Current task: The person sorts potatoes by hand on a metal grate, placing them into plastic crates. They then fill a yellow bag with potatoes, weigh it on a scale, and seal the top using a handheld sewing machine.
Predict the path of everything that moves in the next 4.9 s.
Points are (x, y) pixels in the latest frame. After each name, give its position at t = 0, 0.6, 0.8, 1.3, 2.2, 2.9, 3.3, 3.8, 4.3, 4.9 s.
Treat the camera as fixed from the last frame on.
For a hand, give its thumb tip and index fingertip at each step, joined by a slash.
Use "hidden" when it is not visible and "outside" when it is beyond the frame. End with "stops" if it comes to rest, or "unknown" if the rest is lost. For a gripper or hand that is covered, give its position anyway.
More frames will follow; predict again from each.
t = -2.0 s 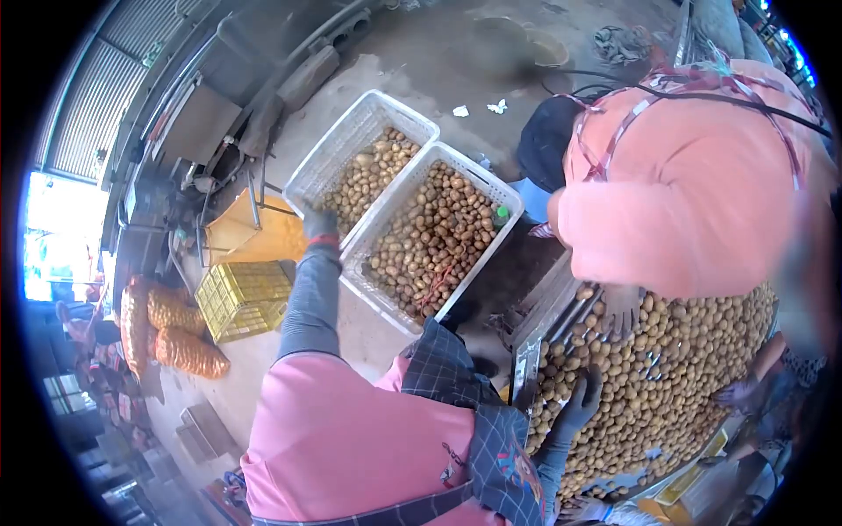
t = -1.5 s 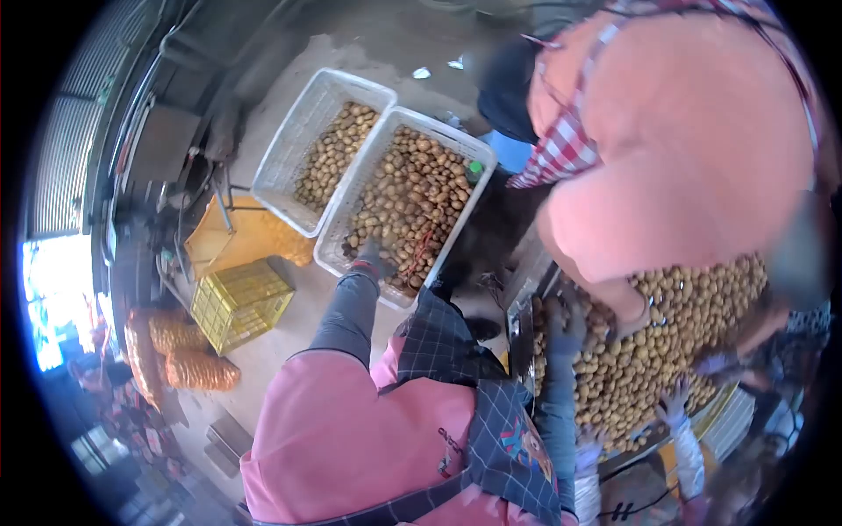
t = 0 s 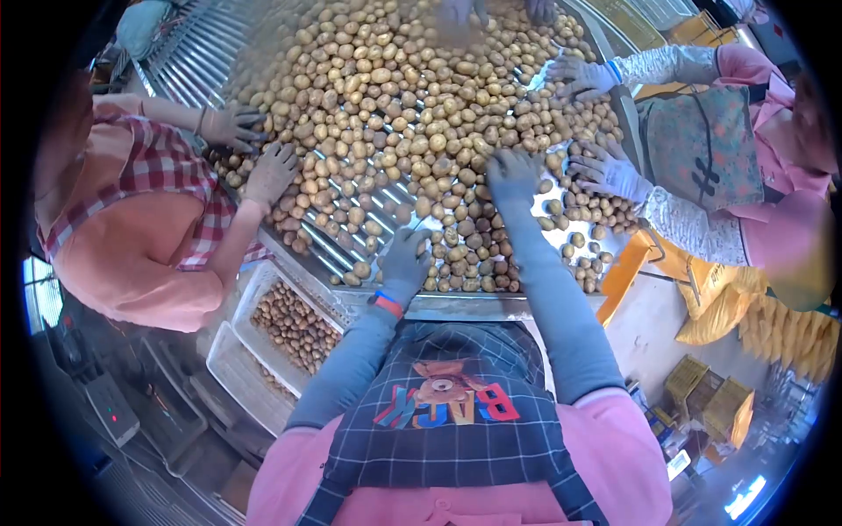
small handful of potatoes: hidden hidden hidden hidden hidden (388, 310) (351, 314) hidden hidden hidden
left hand: (424, 255)/(425, 238) (376, 264)/(370, 224) (390, 273)/(392, 236) (379, 263)/(372, 240) (425, 293)/(442, 269) (386, 307)/(393, 281) (360, 313)/(360, 291) (298, 250)/(298, 244) (387, 278)/(384, 257) (390, 281)/(390, 265)
right hand: (484, 165)/(491, 156) (516, 200)/(516, 186) (532, 150)/(534, 136) (484, 212)/(483, 189) (516, 244)/(514, 224) (416, 298)/(402, 275) (415, 219)/(418, 207) (482, 219)/(479, 198) (510, 234)/(510, 224) (463, 216)/(462, 200)

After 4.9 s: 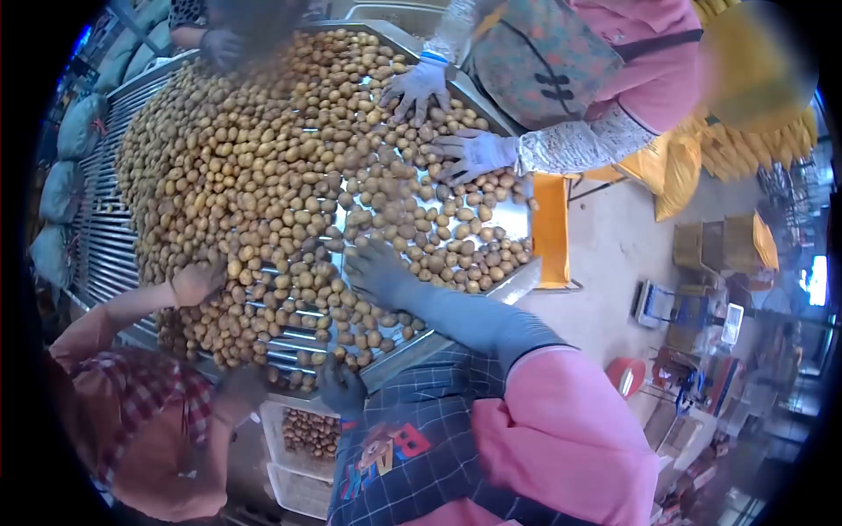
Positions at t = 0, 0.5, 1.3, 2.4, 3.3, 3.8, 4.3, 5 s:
large handful of potatoes: hidden hidden (343, 400) (342, 392) (320, 411) (308, 387) (316, 368) (291, 385)
left hand: (341, 367)/(332, 356) (338, 369)/(329, 359) (345, 384)/(323, 370) (354, 378)/(339, 360) (312, 401)/(308, 387) (285, 382)/(286, 355) (291, 366)/(298, 336) (289, 379)/(285, 358)
right hand: (361, 281)/(353, 269) (423, 349)/(402, 338) (330, 379)/(319, 363) (376, 297)/(368, 284) (288, 307)/(285, 297) (285, 297)/(290, 285) (305, 319)/(298, 305) (286, 277)/(275, 261)

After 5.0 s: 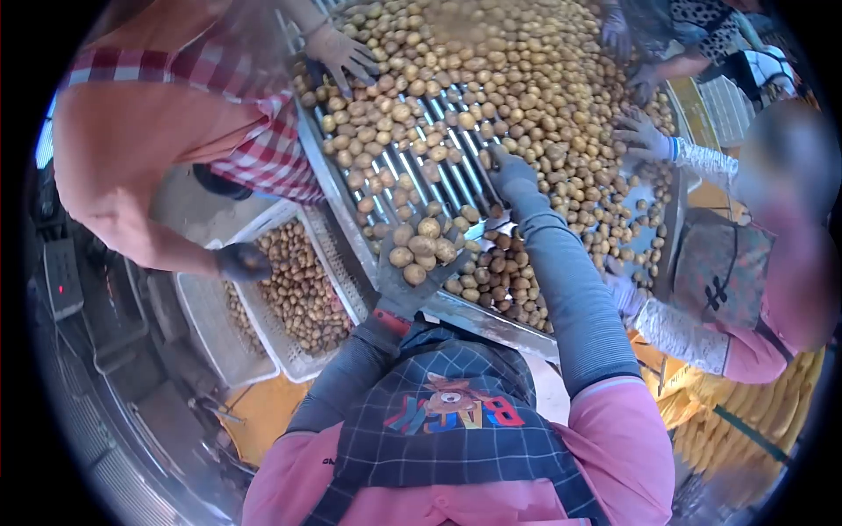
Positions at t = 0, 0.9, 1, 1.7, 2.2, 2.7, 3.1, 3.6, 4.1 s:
large handful of potatoes: (421, 249) (407, 264) (370, 269) hidden hidden hidden hidden hidden hidden
left hand: (440, 247)/(440, 223) (391, 248)/(412, 243) (359, 256)/(373, 249) (279, 319)/(275, 312) (419, 261)/(416, 238) (421, 228)/(413, 197) (425, 259)/(444, 246) (432, 235)/(430, 209) (451, 270)/(456, 240)
right hand: (487, 170)/(490, 150) (433, 285)/(426, 254) (475, 264)/(474, 241) (525, 271)/(517, 251) (463, 264)/(458, 250) (507, 271)/(515, 260) (514, 270)/(514, 247) (461, 205)/(467, 187) (500, 287)/(507, 261)

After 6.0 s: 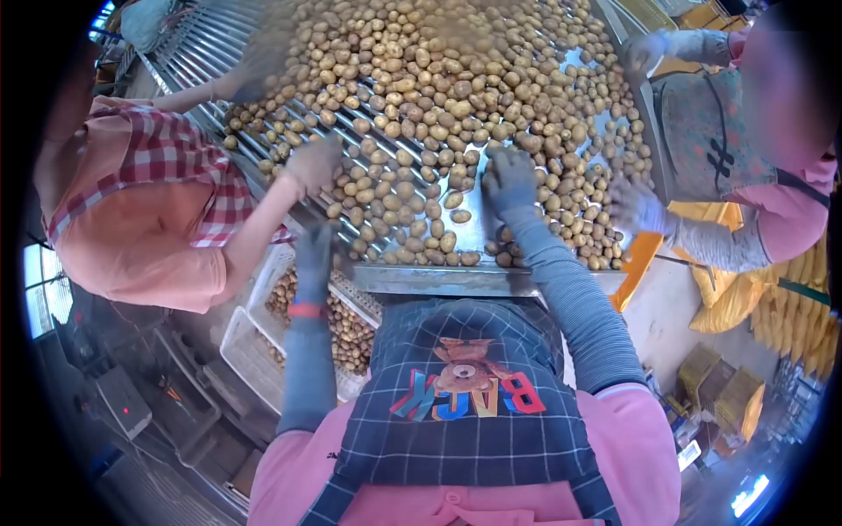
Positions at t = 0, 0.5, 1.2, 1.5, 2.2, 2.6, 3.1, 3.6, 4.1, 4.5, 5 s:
small handful of potatoes: hidden hidden (390, 263) (387, 267) (382, 287) hidden hidden hidden hidden hidden hidden
left hand: (330, 231)/(325, 223) (404, 240)/(397, 216) (377, 243)/(405, 230) (371, 247)/(399, 229) (351, 282)/(356, 276) (280, 406)/(273, 394) (309, 243)/(297, 227) (380, 181)/(371, 165) (412, 197)/(403, 183) (352, 289)/(356, 271) (292, 360)/(288, 358)
right hand: (484, 180)/(480, 161) (497, 251)/(488, 233) (532, 165)/(542, 156) (492, 167)/(495, 155) (494, 212)/(488, 191) (420, 248)/(414, 230) (411, 213)/(406, 202) (523, 219)/(527, 205) (536, 228)/(537, 219) (505, 218)/(500, 204) (370, 228)/(358, 219)

